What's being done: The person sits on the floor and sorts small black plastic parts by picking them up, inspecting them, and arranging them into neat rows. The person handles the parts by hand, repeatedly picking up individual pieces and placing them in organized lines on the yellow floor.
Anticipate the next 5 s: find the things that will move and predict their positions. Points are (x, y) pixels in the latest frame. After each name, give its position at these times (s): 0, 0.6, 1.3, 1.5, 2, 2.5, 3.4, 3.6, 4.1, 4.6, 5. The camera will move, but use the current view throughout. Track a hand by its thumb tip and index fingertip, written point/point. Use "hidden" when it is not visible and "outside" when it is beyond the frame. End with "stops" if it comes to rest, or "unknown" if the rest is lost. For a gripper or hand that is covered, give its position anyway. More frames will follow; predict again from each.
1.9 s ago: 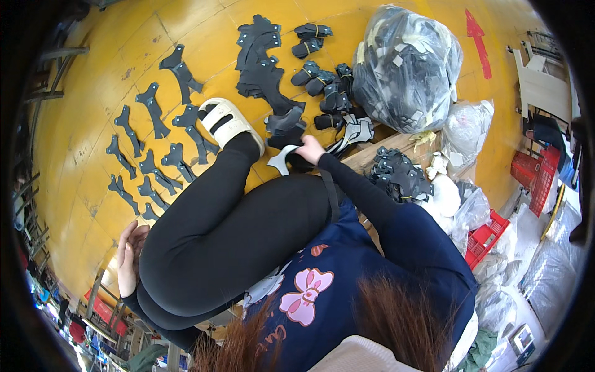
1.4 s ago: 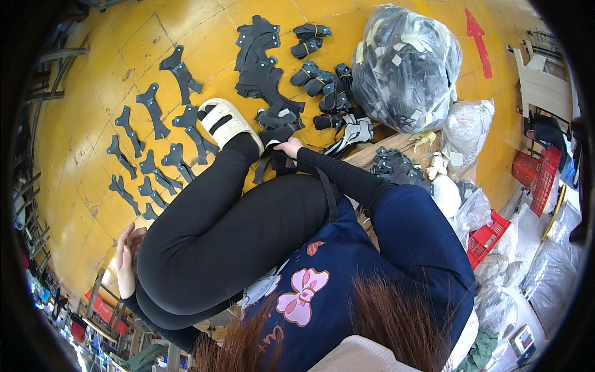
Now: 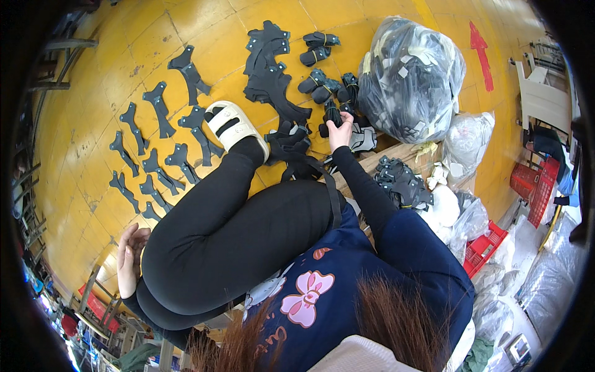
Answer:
banded bundle of black parts: (332, 113) (302, 86) (295, 82) stops
banded bundle of black parts: (311, 81) (311, 81) (318, 75) (319, 55) (321, 65) (327, 63) hidden hidden (332, 63) stops
left hand: (126, 247)/(136, 225) (125, 244)/(133, 223) (127, 242)/(136, 221) (126, 243)/(137, 223) (137, 236)/(147, 219) (142, 231)/(154, 217) (119, 261)/(118, 241) (147, 273)/(140, 249) (145, 273)/(136, 247) (145, 270)/(136, 242) (154, 279)/(147, 255)
right hand: (329, 121)/(341, 113) (304, 91)/(308, 88) (315, 73)/(324, 71) (313, 54)/(334, 58) (326, 64)/(330, 70) (336, 64)/(336, 67) (320, 47)/(335, 44) (313, 44)/(333, 40) (320, 78)/(334, 69) (335, 112)/(353, 91) (338, 112)/(356, 104)

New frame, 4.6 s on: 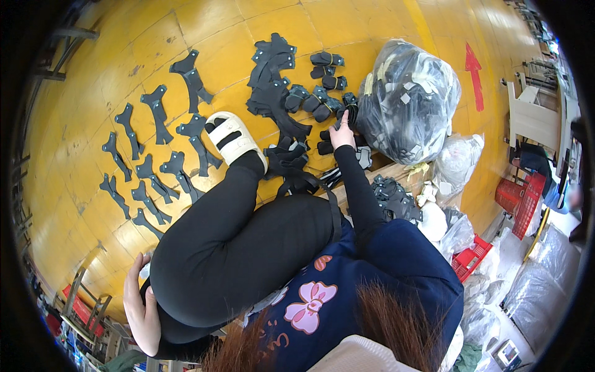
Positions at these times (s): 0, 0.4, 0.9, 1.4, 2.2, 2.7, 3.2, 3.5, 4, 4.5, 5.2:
banded bundle of black parts: (343, 117) (341, 125) (326, 130) (329, 124) hidden hidden hidden hidden hidden hidden hidden
stack of black tongue-shaped parts: hidden hidden hidden (347, 128) (283, 112) (103, 250) (74, 282) (78, 277) (80, 275) (81, 267) (81, 269)
yellow rubber band: hidden hidden hidden hidden (289, 110) (112, 257) (88, 293) (89, 288) (86, 284) (87, 275) (88, 278)
left hand: (148, 288)/(137, 259) (157, 297)/(148, 272) (155, 300)/(147, 275) (157, 298)/(150, 271) (170, 325)/(148, 294) (71, 247)/(100, 209) (49, 289)/(51, 249) (51, 274)/(52, 242) (50, 275)/(55, 247) (53, 259)/(59, 235) (52, 267)/(61, 239)
right hand: (331, 128)/(349, 109) (333, 129)/(351, 122) (322, 147)/(338, 123) (340, 125)/(350, 127) (306, 116)/(315, 101) (106, 240)/(59, 232) (124, 275)/(107, 314) (116, 279)/(104, 305) (128, 275)/(116, 302) (120, 272)/(109, 295) (123, 270)/(111, 293)

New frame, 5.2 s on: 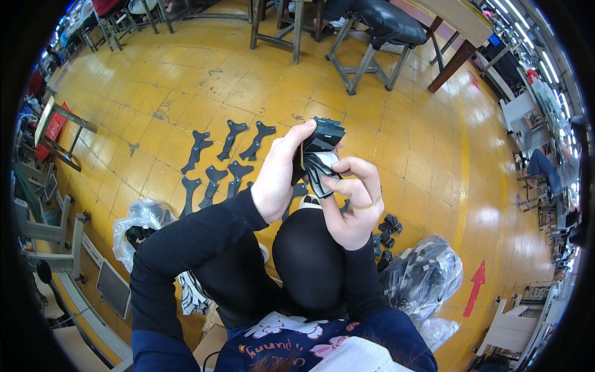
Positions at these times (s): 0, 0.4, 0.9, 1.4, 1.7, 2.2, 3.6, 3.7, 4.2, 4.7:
stack of black tongue-shaped parts: (318, 153) (320, 158) (328, 165) (325, 167) (327, 168) (345, 168) (380, 242) (386, 255) (380, 253) (386, 222)
yellow rubber band: (302, 158) (304, 164) (315, 169) (311, 169) (313, 171) (339, 167) (375, 243) (393, 263) (422, 214) hidden
left hand: (306, 122)/(330, 136) (311, 127)/(334, 143) (318, 138)/(347, 149) (315, 139)/(346, 148) (316, 141)/(346, 147) (328, 133)/(356, 150) (359, 249)/(384, 214) (361, 260)/(383, 223) (361, 268)/(367, 249) (370, 242)/(386, 198)
right hand: (324, 187)/(328, 182) (323, 188)/(344, 149) (336, 186)/(347, 180) (327, 192)/(343, 192) (329, 191)/(344, 189) (346, 175)/(377, 154) (379, 280)/(381, 273) (401, 290)/(399, 286) (454, 224)/(454, 185) (403, 265)/(434, 208)

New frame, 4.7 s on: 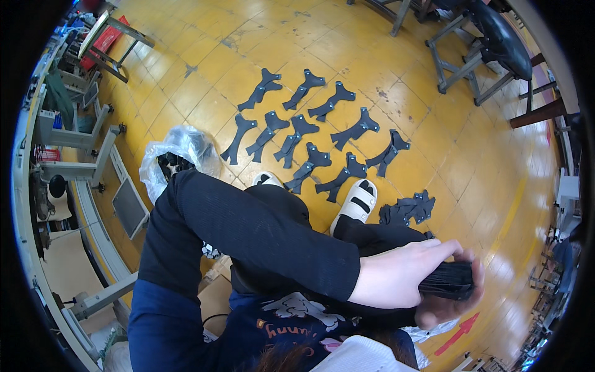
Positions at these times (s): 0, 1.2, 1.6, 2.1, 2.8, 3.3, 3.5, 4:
stack of black tongue-shaped parts: (447, 280) (449, 191) (451, 184) (482, 203) (269, 141) (267, 150) (272, 150) (274, 149)
small stack of black tongue-shaped parts: hidden hidden (467, 214) (378, 172) (287, 138) (287, 145) (294, 145) (297, 144)
yellow rubber band: hidden (473, 244) (480, 243) hidden hidden (305, 136) (312, 136) (310, 139)
left hand: (422, 291)/(460, 256) (447, 214)/(454, 190) (453, 196)/(456, 180) (475, 235)/(485, 205) (269, 145)/(275, 131) (275, 154)/(273, 144) (274, 150)/(276, 143) (268, 149)/(277, 143)
right hand: (438, 329)/(491, 291) (444, 218)/(464, 204) (460, 221)/(469, 214) (474, 221)/(484, 206) (293, 142)/(298, 146) (288, 148)/(291, 152) (294, 145)/(296, 148) (294, 147)/(295, 146)

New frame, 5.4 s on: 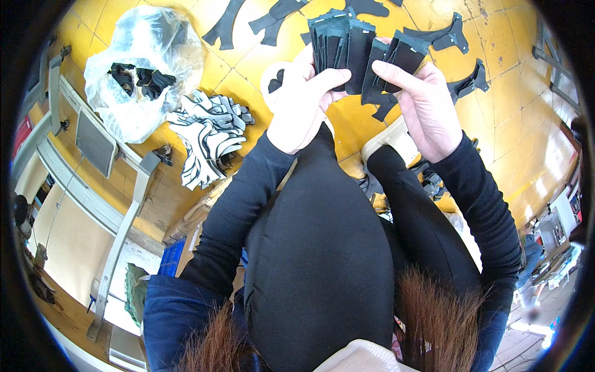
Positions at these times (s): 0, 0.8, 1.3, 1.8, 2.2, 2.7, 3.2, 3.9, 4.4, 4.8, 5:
stack of black tongue-shaped parts: (338, 50) (330, 43) (333, 44) (330, 45) (329, 46) (306, 49) (208, 17) (268, 46) (298, 57) (314, 63) (307, 62)
small stack of black tongue-shaped parts: (398, 65) (396, 57) (403, 63) (403, 62) (406, 67) (401, 70) (404, 74) (395, 75) stops
left hand: (344, 72)/(337, 40) (335, 61)/(329, 30) (323, 54)/(332, 34) (333, 59)/(333, 39) (343, 63)/(337, 36) (318, 66)/(309, 40) (223, 20)/(211, 15) (285, 59)/(275, 40) (320, 75)/(307, 50) (334, 87)/(326, 64) (332, 82)/(324, 60)
right hand: (382, 66)/(373, 50) (386, 60)/(377, 44) (382, 62)/(377, 46) (388, 55)/(384, 39) (388, 59)/(382, 44) (397, 78)/(380, 53) (403, 78)/(382, 54) (387, 65)/(375, 56) (378, 70)/(366, 58) (377, 73)/(371, 64) (381, 74)/(375, 66)

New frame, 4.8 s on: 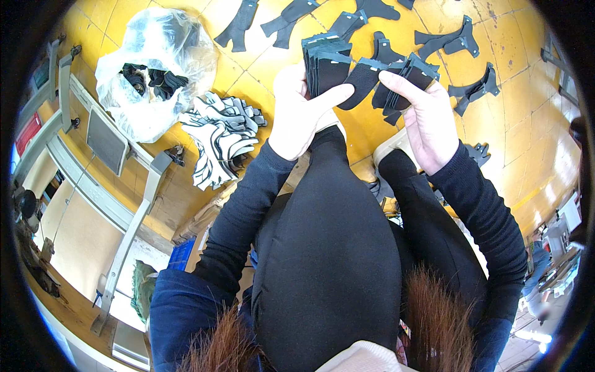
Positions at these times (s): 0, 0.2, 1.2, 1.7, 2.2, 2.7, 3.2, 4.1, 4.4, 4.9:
stack of black tongue-shaped parts: (327, 67) (320, 65) (223, 19) (223, 19) (240, 12) (311, 59) (310, 61) (237, 26) (224, 17) (299, 44)
left hand: (347, 91)/(339, 68) (345, 86)/(338, 64) (242, 24)/(231, 19) (243, 24)/(231, 21) (264, 22)/(254, 14) (343, 88)/(329, 60) (340, 91)/(328, 62) (258, 33)/(249, 25) (237, 22)/(230, 19) (287, 48)/(306, 35)
right hand: (390, 77)/(384, 68) (394, 78)/(388, 70) (402, 77)/(388, 71) (398, 75)/(388, 69) (397, 77)/(386, 68) (390, 79)/(384, 71) (391, 81)/(387, 72) (396, 79)/(395, 63) (396, 79)/(393, 62) (378, 87)/(375, 66)

